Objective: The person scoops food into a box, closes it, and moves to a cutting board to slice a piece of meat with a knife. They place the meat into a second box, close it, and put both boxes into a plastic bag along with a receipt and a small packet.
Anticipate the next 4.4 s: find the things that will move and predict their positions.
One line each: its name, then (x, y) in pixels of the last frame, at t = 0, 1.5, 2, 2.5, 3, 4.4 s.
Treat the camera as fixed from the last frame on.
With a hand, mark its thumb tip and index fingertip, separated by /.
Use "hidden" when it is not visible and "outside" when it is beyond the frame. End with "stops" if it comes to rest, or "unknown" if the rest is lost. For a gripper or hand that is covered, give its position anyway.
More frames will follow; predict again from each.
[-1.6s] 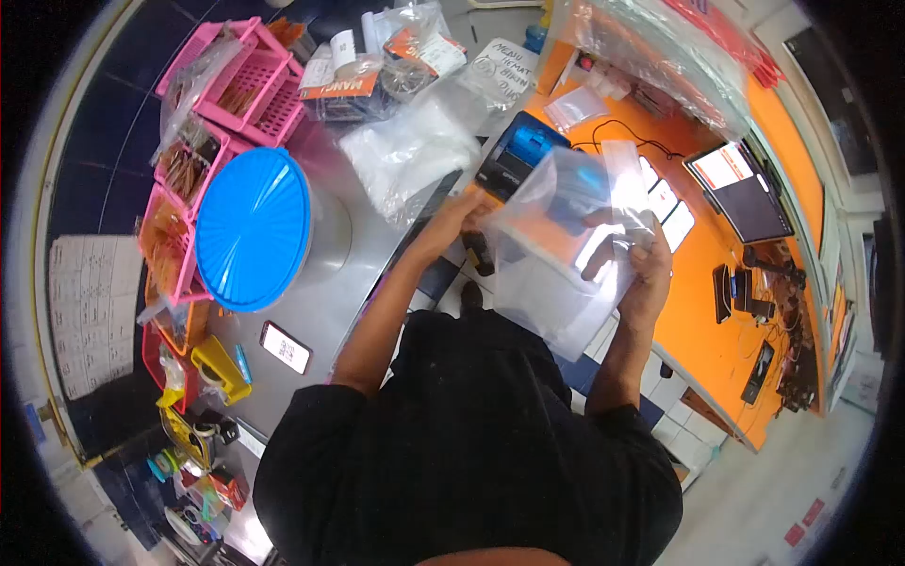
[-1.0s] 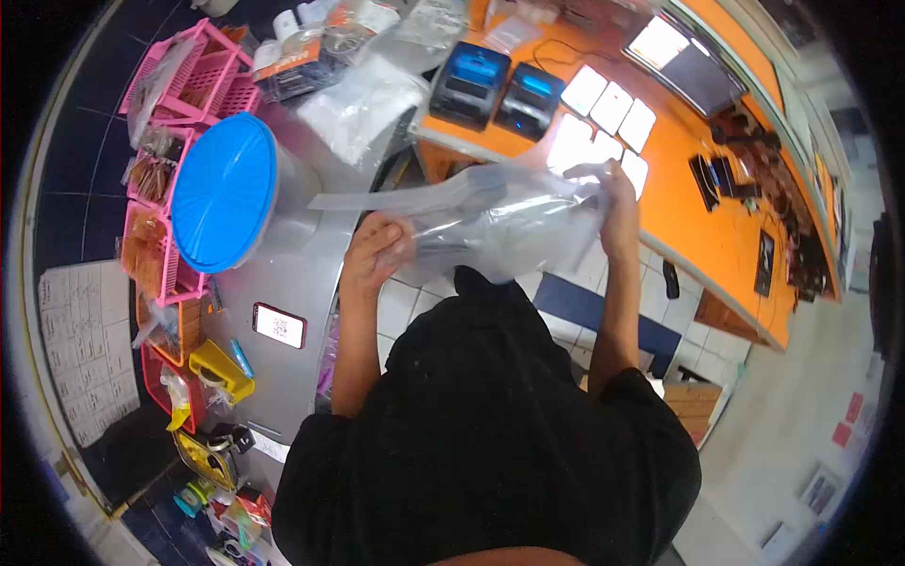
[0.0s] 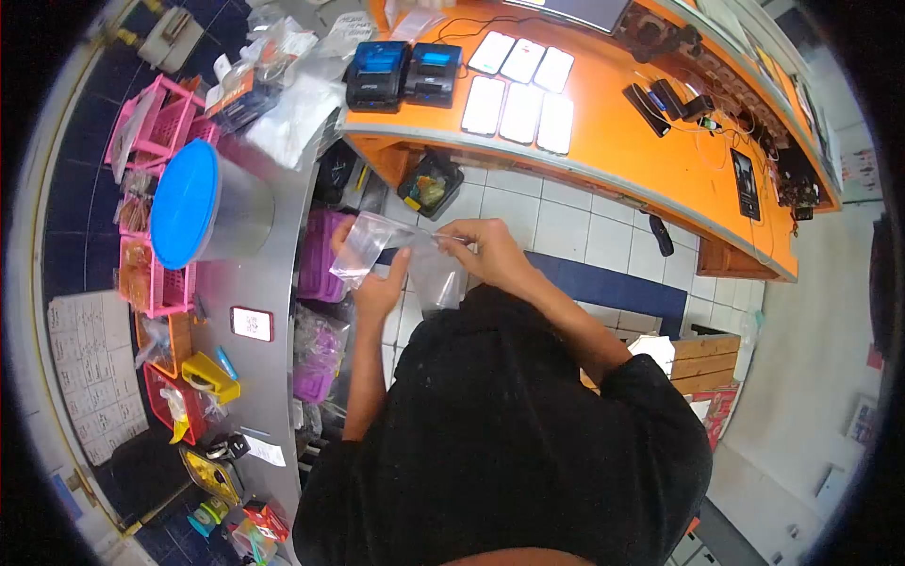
clear plastic carrier bag: (403, 259) (508, 217) (527, 211) (526, 221) (531, 217) (547, 207)
left hand: (407, 248)/(376, 223) (482, 171)/(481, 186) (502, 164)/(498, 183) (504, 163)/(504, 180) (505, 167)/(506, 183) (536, 195)/(533, 210)
right hand: (443, 246)/(439, 238) (529, 220)/(523, 226) (547, 236)/(543, 242) (537, 237)/(542, 241) (552, 228)/(553, 237) (545, 190)/(535, 207)

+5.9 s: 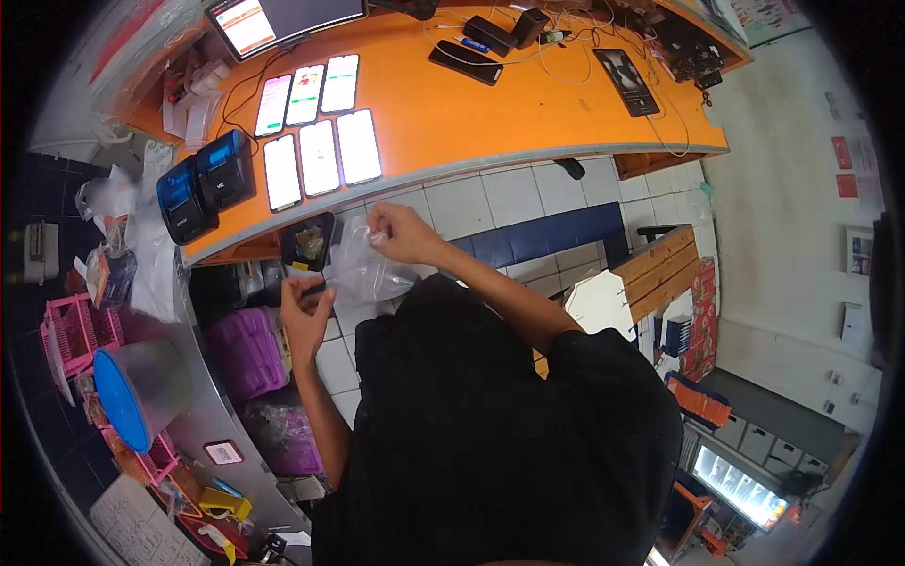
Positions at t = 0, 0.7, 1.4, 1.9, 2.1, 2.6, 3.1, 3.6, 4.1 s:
clear plastic carrier bag: (361, 265) (372, 290) (377, 292) (380, 286) (382, 292) (342, 263) (346, 268) (361, 292) (278, 300)
left hand: (326, 287)/(313, 287) (355, 268)/(344, 258) (351, 292)/(362, 251) (345, 276)/(348, 241) (348, 294)/(347, 274) (316, 266)/(299, 274) (312, 272)/(310, 271) (311, 336)/(311, 337) (275, 387)/(267, 383)
right hand: (371, 238)/(378, 231) (364, 263)/(369, 258) (382, 270)/(385, 260) (386, 263)/(387, 251) (393, 256)/(398, 245) (384, 245)/(388, 241) (382, 256)/(379, 223) (401, 232)/(397, 228) (342, 264)/(339, 262)

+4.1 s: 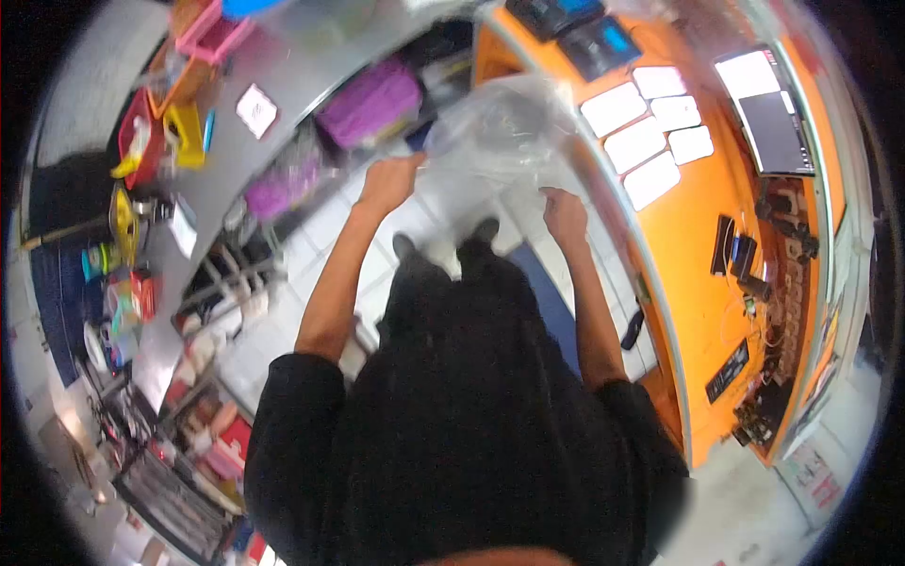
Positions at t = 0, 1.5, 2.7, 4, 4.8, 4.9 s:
clear plastic carrier bag: (498, 134) (250, 280) (209, 281) (186, 289) (196, 307) (194, 305)
red food box: (143, 294) (143, 294) (144, 350) (141, 283) (152, 287) (150, 285)
left hand: (387, 152)/(386, 141) (195, 335)/(194, 335) (140, 371)/(125, 337) (138, 292)/(130, 283) (152, 287)/(151, 279) (151, 283)/(148, 272)
right hand: (556, 196)/(553, 190) (194, 261)/(196, 249) (153, 300)/(161, 292) (183, 331)/(191, 331) (133, 276)/(129, 267) (131, 270)/(129, 262)

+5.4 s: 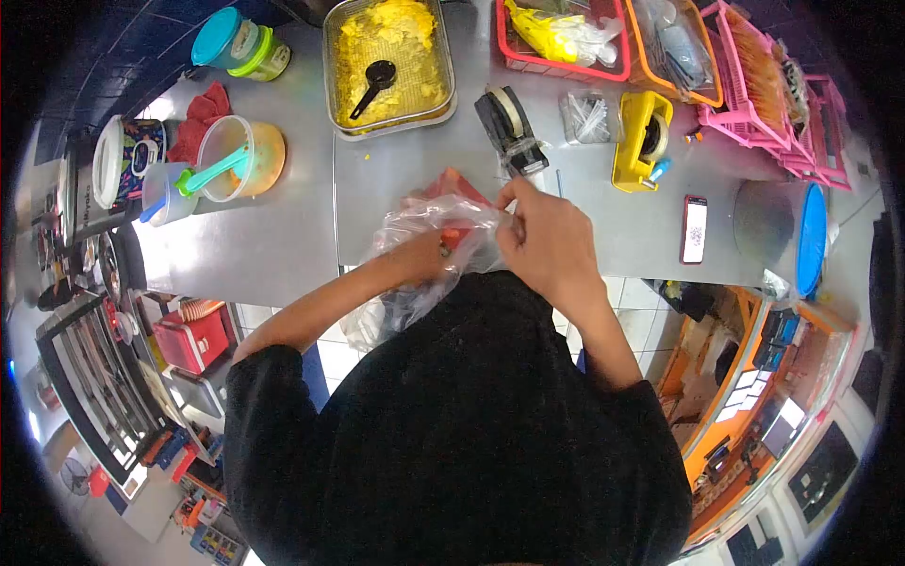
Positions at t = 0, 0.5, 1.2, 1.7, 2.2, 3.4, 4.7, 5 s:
clear plastic carrier bag: (428, 252) (438, 242) (437, 242) (419, 245) (419, 245) (419, 245) (450, 223) (440, 248)
red food box: (450, 212) (448, 216) (431, 220) stops
small clear plastic packet: hidden hidden hidden (604, 31) (611, 41) (361, 111) hidden hidden
left hand: (459, 263)/(456, 243) (454, 266)/(465, 248) (348, 223)/(351, 205) (597, 48)/(612, 31) (609, 53)/(616, 44) (372, 80)/(353, 46) (507, 221)/(511, 199) (515, 203)/(515, 188)
right hand: (508, 217)/(510, 201) (506, 245)/(497, 228) (537, 256)/(523, 233) (606, 43)/(603, 66) (627, 51)/(620, 58) (459, 140)/(509, 96) (382, 307)/(396, 303) (413, 307)/(435, 309)

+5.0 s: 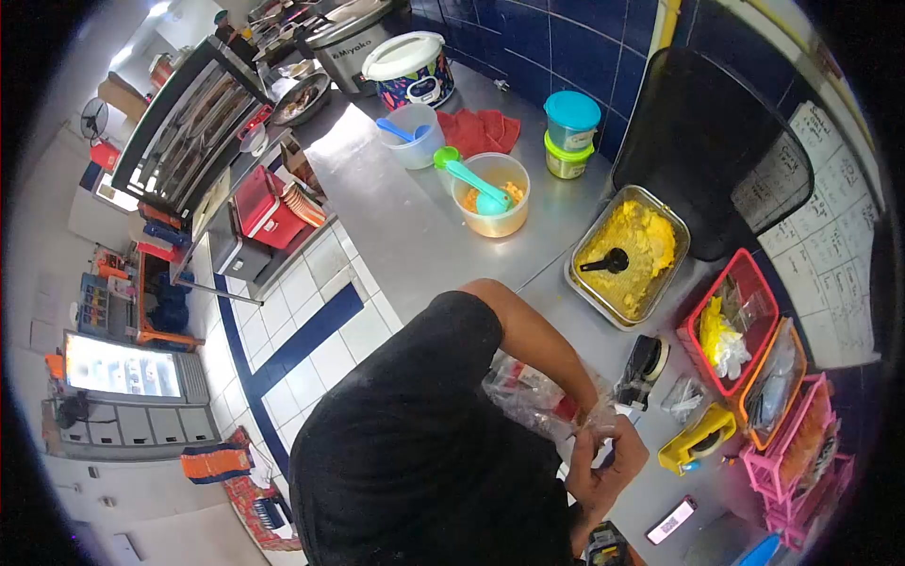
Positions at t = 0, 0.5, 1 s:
clear plastic carrier bag: (542, 396) (544, 386) (559, 383)
left hand: (603, 414)/(609, 405) (603, 407)/(601, 400) (483, 364)/(477, 345)
right hand: (583, 428)/(591, 439) (582, 434)/(587, 438) (628, 389)/(634, 382)

